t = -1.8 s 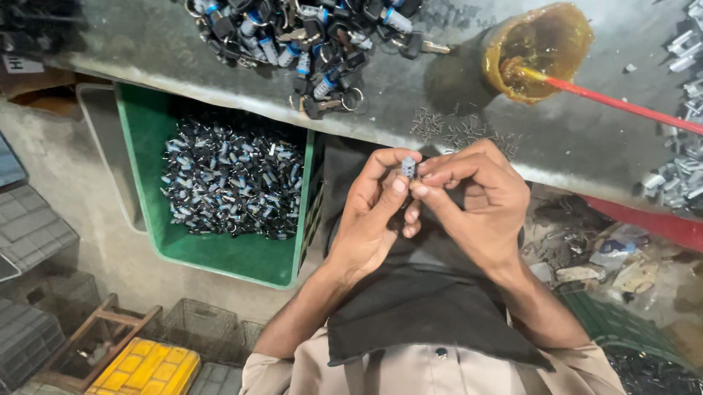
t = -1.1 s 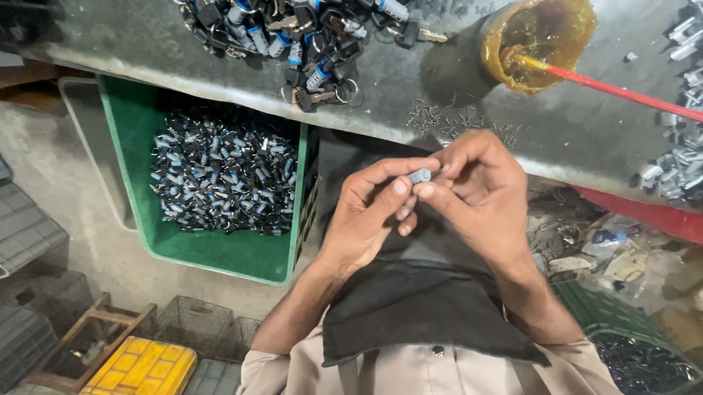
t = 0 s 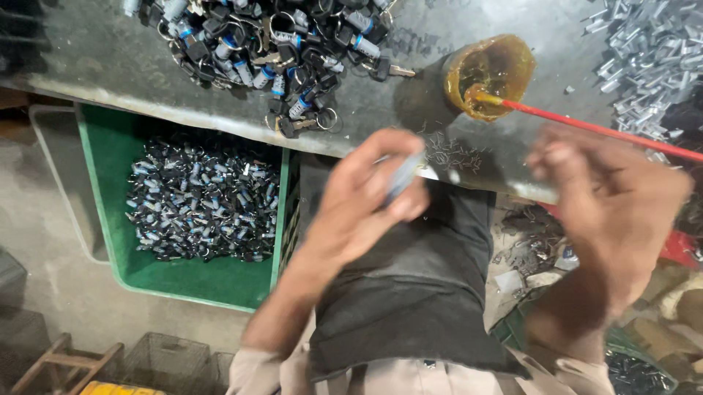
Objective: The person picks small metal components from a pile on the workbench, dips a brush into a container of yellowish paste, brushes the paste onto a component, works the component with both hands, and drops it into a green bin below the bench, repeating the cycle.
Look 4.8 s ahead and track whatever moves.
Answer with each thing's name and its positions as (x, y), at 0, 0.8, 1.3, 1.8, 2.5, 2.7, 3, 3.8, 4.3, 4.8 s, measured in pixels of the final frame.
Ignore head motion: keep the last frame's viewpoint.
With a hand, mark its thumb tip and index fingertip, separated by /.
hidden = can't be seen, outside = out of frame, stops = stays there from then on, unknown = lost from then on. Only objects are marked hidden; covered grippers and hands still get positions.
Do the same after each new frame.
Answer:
red-handled brush: (593, 128) (593, 128) (593, 128) (593, 128) (593, 128) (593, 128) (622, 128) (588, 103) stops
gray lock cylinder with keys: (301, 106) (302, 105) (361, 173) (400, 173) (412, 183) (428, 180) (453, 119) hidden hidden hidden
gray lock cylinder with keys: hidden hidden hidden hidden hidden hidden hidden hidden (313, 96) (346, 89)
left hand: (384, 175)/(415, 149) (307, 117)/(293, 101) (347, 157)/(378, 171) (396, 183)/(407, 166) (400, 188)/(419, 176) (409, 192)/(424, 173) (427, 130)/(441, 124) (285, 222)/(286, 217) (323, 98)/(294, 101) (350, 105)/(328, 100)
right hand: (561, 147)/(558, 129) (374, 176)/(374, 134) (413, 180)/(418, 170) (411, 182)/(423, 178) (421, 195)/(445, 184) (492, 180)/(530, 138) (608, 125)/(614, 119) (506, 174)/(504, 147) (500, 195)/(507, 166) (539, 183)/(557, 183)

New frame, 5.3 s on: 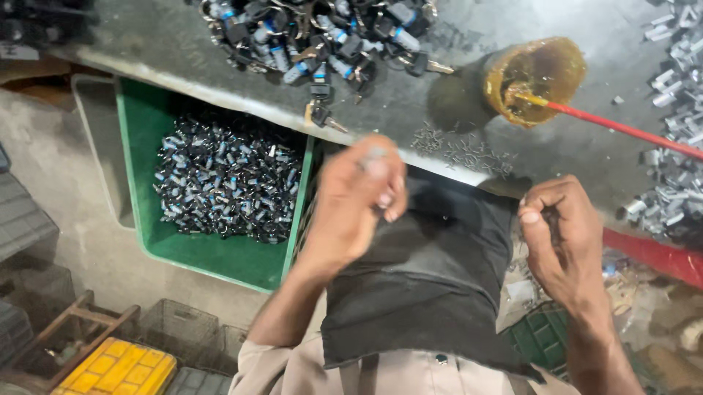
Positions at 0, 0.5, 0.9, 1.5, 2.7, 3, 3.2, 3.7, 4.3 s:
red-handled brush: (621, 127) (621, 127) (621, 127) (621, 127) (649, 141) (628, 138) stops
gray lock cylinder with keys: (375, 161) (443, 173) (428, 174) (432, 180) (465, 150) hidden hidden hidden hidden
gray lock cylinder with keys: (320, 75) (320, 75) (320, 75) (320, 75) (320, 75) (320, 75) (320, 75) (328, 79) (359, 115)
left hand: (382, 165)/(392, 172) (433, 175)/(444, 180) (418, 177)/(438, 164) (418, 181)/(445, 172) (444, 157)/(469, 143) (263, 203)/(266, 195) (241, 162)/(238, 164) (345, 92)/(312, 84) (357, 127)/(372, 109)
right hand: (526, 209)/(534, 209) (475, 202)/(488, 196) (440, 188)/(454, 184) (446, 190)/(457, 189) (612, 143)/(610, 128) (519, 203)/(525, 175) (518, 188)/(522, 161) (525, 204)/(534, 195) (507, 197)/(509, 199)

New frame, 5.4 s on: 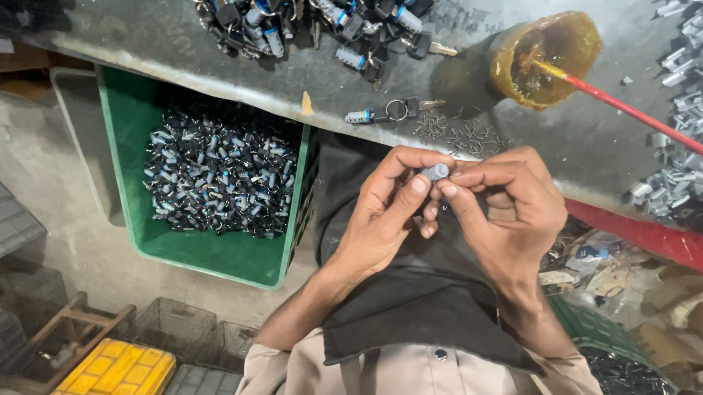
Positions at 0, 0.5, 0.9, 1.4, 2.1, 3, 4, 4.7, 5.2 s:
red-handled brush: (628, 110) (628, 110) (676, 144) (649, 128) (649, 128) (649, 128) (649, 128) (686, 132) (645, 135)
gray lock cylinder with keys: (435, 173) (468, 152) (498, 100) hidden hidden hidden hidden hidden hidden
gray lock cylinder with keys: (359, 116) (359, 116) (359, 116) (359, 116) (358, 119) (453, 161) (472, 174) (500, 95) (340, 201)
left hand: (422, 180)/(442, 167) (442, 165)/(451, 146) (462, 114)/(481, 106) (243, 204)/(268, 184) (356, 130)/(351, 112) (442, 167)/(461, 149) (459, 173)/(481, 164) (466, 106)/(485, 98) (338, 203)/(360, 195)
right hand: (450, 182)/(467, 180) (590, 151)/(644, 125) (697, 142)/(680, 139) (553, 172)/(552, 148) (528, 196)/(538, 166) (462, 175)/(479, 168) (472, 180)/(499, 175) (693, 136)/(685, 133) (488, 178)/(491, 149)

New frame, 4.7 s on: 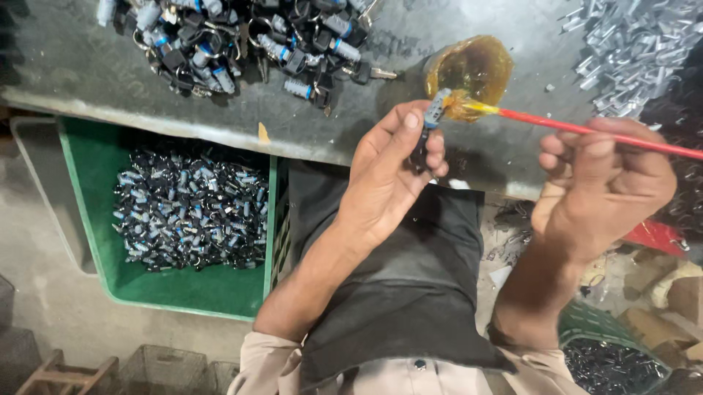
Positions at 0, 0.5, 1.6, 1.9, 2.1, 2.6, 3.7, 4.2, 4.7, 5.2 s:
red-handled brush: (582, 131) (531, 137) stops
gray lock cylinder with keys: (436, 110) (299, 222) hidden hidden hidden hidden hidden hidden hidden hidden
gray lock cylinder with keys: hidden hidden (270, 94) (232, 62) (237, 82) (216, 107) (328, 138) (355, 193) (367, 194) (395, 181)
left hand: (407, 122)/(425, 113) (297, 224)/(319, 215) (270, 86)/(280, 96) (233, 61)/(242, 62) (208, 65)/(242, 67) (196, 91)/(221, 96) (343, 136)/(331, 131) (341, 198)/(361, 179) (361, 207)/(369, 184) (376, 198)/(384, 173)
right hand: (605, 131)/(600, 129) (440, 186)/(438, 159) (380, 167)/(388, 159) (377, 171)/(389, 165) (361, 175)/(367, 168) (302, 136)/(301, 125) (375, 170)/(381, 168) (375, 196)/(384, 188) (380, 200)/(393, 197) (496, 181)/(539, 149)

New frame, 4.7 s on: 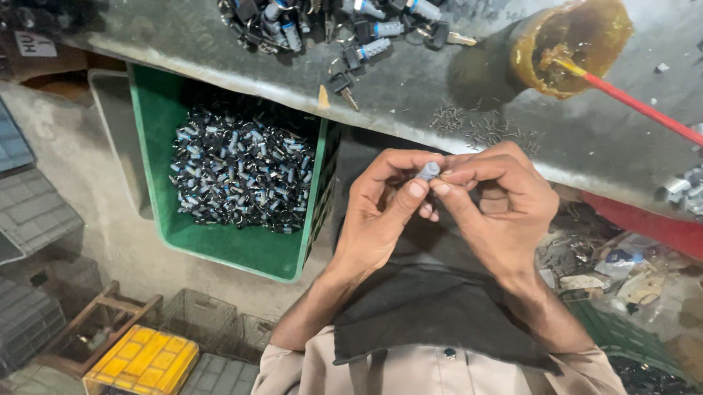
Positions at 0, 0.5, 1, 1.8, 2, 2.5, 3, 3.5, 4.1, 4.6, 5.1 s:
red-handled brush: (643, 110) (643, 110) (701, 120) (656, 102) (656, 102) (656, 102) (656, 102) (656, 102) outside outside outside
gray lock cylinder with keys: (427, 173) (461, 162) (515, 97) hidden hidden hidden hidden hidden hidden hidden hidden
gray lock cylinder with keys: (373, 49) (373, 49) (373, 49) (380, 68) (382, 72) (436, 151) (442, 159) (470, 170) (509, 87) (515, 101) hidden
left hand: (420, 185)/(431, 163) (438, 178)/(449, 152) (481, 112)/(504, 104) (374, 87)/(359, 61) (384, 86)/(374, 64) (428, 165)/(438, 147) (434, 167)/(446, 150) (445, 179)/(462, 159) (477, 95)/(500, 90) (476, 113)/(501, 108) (277, 145)/(275, 136)
right hand: (439, 181)/(454, 179) (580, 173)/(643, 141) outside (406, 152)/(400, 111) (411, 151)/(405, 132) (447, 161)/(463, 150) (455, 170)/(471, 164) (518, 177)/(543, 134) outside/(700, 134) outside (481, 141)/(494, 104)

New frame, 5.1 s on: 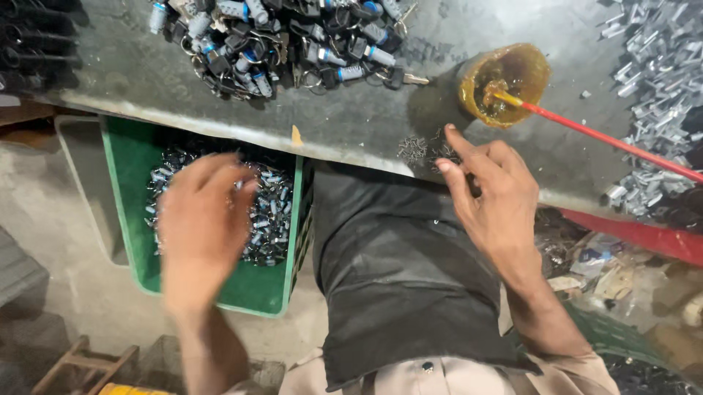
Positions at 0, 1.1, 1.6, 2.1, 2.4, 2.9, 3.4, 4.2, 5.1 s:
red-handled brush: (604, 138) (604, 138) (604, 138) (604, 138) (604, 138) (616, 132) (637, 122) (597, 122) (597, 122)
gray lock cylinder with keys: (350, 72) (346, 126) (398, 145) (414, 178) (419, 187) (456, 129) (465, 123) hidden hidden
gray lock cylinder with keys: hidden hidden hidden (334, 61) (334, 61) (334, 61) (334, 61) hidden (353, 157)
left hand: (254, 183)/(251, 175) (337, 132)/(357, 130) (396, 154)/(401, 138) (405, 190)/(415, 172) (408, 192)/(421, 178) (438, 139)/(448, 130) (436, 135)/(455, 129) (374, 77)/(381, 55) (372, 157)/(376, 155)
right hand: (443, 164)/(450, 131) (396, 168)/(396, 158) (448, 138)/(450, 141) (428, 186)/(438, 181) (430, 195)/(441, 185) (605, 134)/(611, 128) (640, 123)/(624, 115) (406, 150)/(416, 114) (402, 163)/(405, 151)

